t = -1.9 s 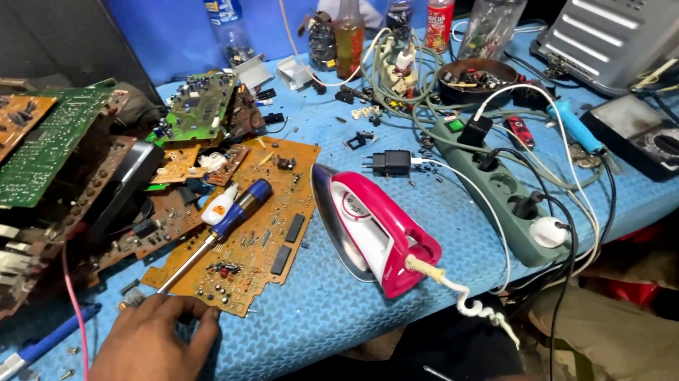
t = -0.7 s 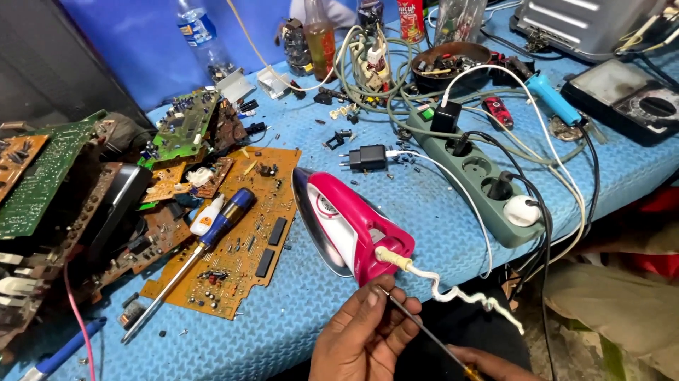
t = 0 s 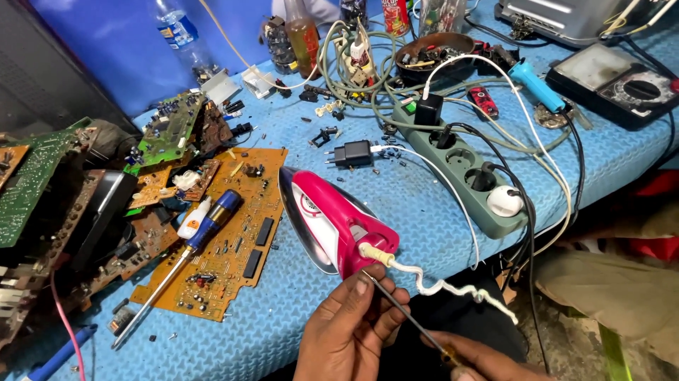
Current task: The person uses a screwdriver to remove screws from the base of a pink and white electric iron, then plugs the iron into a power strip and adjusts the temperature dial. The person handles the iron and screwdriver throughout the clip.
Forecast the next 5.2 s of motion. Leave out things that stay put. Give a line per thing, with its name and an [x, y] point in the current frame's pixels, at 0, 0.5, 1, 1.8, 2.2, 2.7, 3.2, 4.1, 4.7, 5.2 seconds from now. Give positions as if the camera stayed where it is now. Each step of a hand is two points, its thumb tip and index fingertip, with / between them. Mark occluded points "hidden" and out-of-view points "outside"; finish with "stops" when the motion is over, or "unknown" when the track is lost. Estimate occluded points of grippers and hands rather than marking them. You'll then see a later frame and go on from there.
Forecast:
pink and white electric iron: [335, 222] [335, 222] [335, 222] [339, 221] [339, 222] [339, 222] [334, 211] [335, 212] [332, 207] [349, 226]
screwdriver with black and amber handle: [443, 351] [433, 322] [421, 295] [414, 293] [410, 290] [417, 287] [425, 280] [450, 280] [454, 278] [434, 282]
small silver screw: [364, 272] [368, 244] [360, 227] [356, 227] [355, 227] hidden hidden hidden hidden hidden
left hand: [365, 283]/[382, 271] [371, 282]/[378, 267] [370, 266]/[329, 198] [366, 248]/[339, 199] [366, 247]/[339, 200] [370, 247]/[359, 211] [371, 252]/[381, 237] [359, 251]/[368, 236] [347, 253]/[339, 200] [324, 237]/[350, 203]
right hand: [454, 365]/[430, 331] [440, 343]/[428, 300] [426, 313]/[407, 273] [419, 311]/[401, 273] [416, 311]/[398, 271] [426, 294]/[398, 270] [429, 319]/[447, 280] [468, 309]/[478, 275] [483, 303]/[482, 293] [447, 302]/[463, 291]

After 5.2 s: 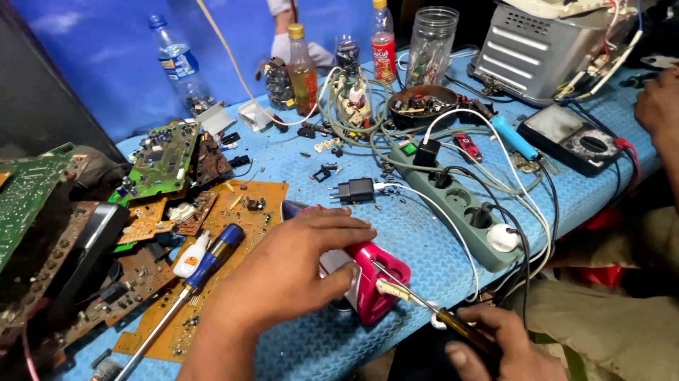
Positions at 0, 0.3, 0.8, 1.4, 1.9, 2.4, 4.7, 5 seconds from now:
left hand: [351, 272]/[374, 239] [362, 268]/[376, 245] [376, 292]/[389, 253] [378, 288]/[395, 258] stops
right hand: [456, 333]/[468, 321] [460, 329]/[470, 313] [464, 330]/[474, 318] [459, 337]/[475, 310] [487, 324]/[472, 317] [459, 338]/[476, 312] [451, 338]/[446, 307] [440, 327]/[434, 311]

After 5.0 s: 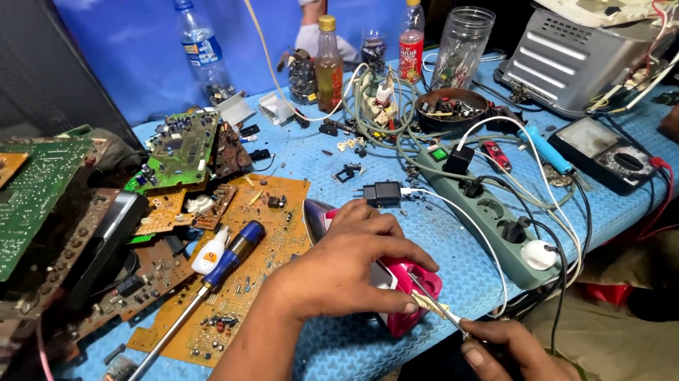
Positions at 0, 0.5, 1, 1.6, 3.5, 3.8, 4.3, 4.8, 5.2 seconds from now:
screwdriver with black and amber handle: [467, 336] [471, 346] [557, 316] [449, 276] outside outside outside outside outside
small silver screw: hidden hidden hidden hidden outside outside outside [409, 367] [392, 327]
left hand: [420, 305]/[436, 272] [417, 305]/[434, 268] [392, 329]/[365, 280] [402, 328]/[383, 282] outside/[370, 380] outside outside [413, 373]/[416, 364] [398, 339]/[409, 335]
right hand: [469, 344]/[462, 327] [475, 358]/[469, 332] [538, 318]/[536, 286] [435, 285]/[419, 267] outside outside outside outside outside

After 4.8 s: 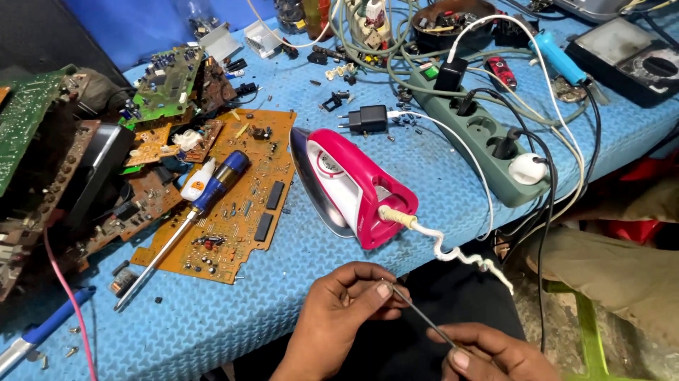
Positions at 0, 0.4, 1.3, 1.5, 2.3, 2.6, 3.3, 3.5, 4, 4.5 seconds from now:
screwdriver with black and amber handle: [454, 346] [427, 317] [412, 311] [413, 310] [408, 322] [410, 322] [420, 312] [421, 309] [424, 311] [427, 310]
small silver screw: [384, 280] [375, 248] [372, 243] [372, 242] [373, 244] [375, 244] hidden hidden hidden hidden
left hand: [386, 285]/[392, 279] [376, 257]/[390, 254] [371, 254]/[387, 250] [375, 255]/[389, 249] [378, 260]/[398, 257] stops
right hand: [452, 350]/[428, 328] [429, 325]/[406, 309] [416, 306]/[398, 302] [418, 303]/[397, 304] [414, 359]/[393, 313] [418, 353]/[394, 307] [447, 331]/[415, 305] [449, 334]/[416, 304] [453, 331]/[421, 302] [454, 328]/[427, 301]

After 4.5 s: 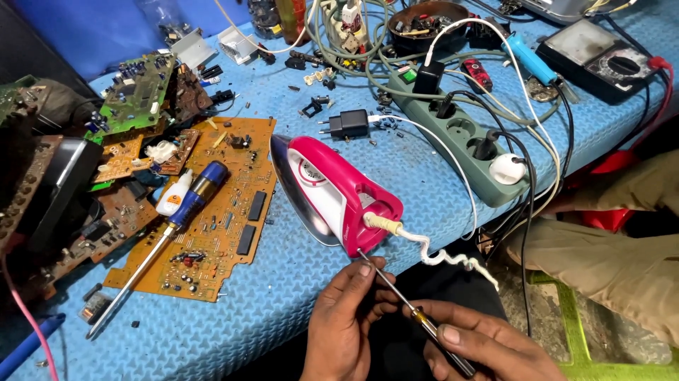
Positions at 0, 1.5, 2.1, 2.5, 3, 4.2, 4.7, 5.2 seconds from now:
pink and white electric iron: [333, 195] [338, 192] [346, 182] [353, 170] [350, 168] stops
screwdriver with black and amber handle: [416, 313] [412, 317] [428, 291] [453, 262] [455, 274] [447, 290] stops
left hand: [369, 265]/[385, 260] [371, 254]/[345, 214] [373, 207]/[358, 201] [371, 182]/[370, 181] [364, 176]/[366, 184] [352, 178]/[350, 190] [348, 175]/[349, 183] [346, 175]/[348, 183]
right hand: [443, 330]/[416, 304] [423, 376]/[407, 331] [449, 333]/[430, 284] [480, 288]/[499, 216] [466, 296]/[494, 232] [449, 335]/[466, 281] [455, 329]/[475, 277] [455, 326]/[476, 272]

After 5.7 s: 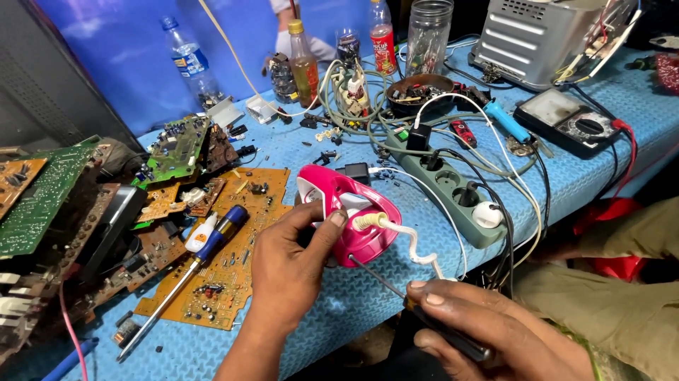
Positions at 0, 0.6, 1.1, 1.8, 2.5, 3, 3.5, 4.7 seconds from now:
pink and white electric iron: [342, 212] [342, 211] [341, 212] [342, 213] [346, 210] [358, 216] [369, 216] [374, 248]
screwdriver with black and amber handle: [408, 303] [411, 307] [404, 306] [397, 303] [408, 295] [437, 294] [447, 291] [526, 335]
left hand: [340, 217]/[341, 233] [340, 217]/[342, 230] [340, 218]/[344, 228] [340, 217]/[344, 227] [344, 215]/[347, 226] [358, 221]/[363, 217] [371, 221]/[370, 238] [410, 278]/[402, 263]
right hand: [415, 334]/[422, 295] [416, 345]/[423, 306] [403, 344]/[420, 305] [429, 351]/[406, 309] [438, 340]/[446, 303] [493, 346]/[507, 290] [513, 306]/[461, 275] [624, 332]/[615, 306]

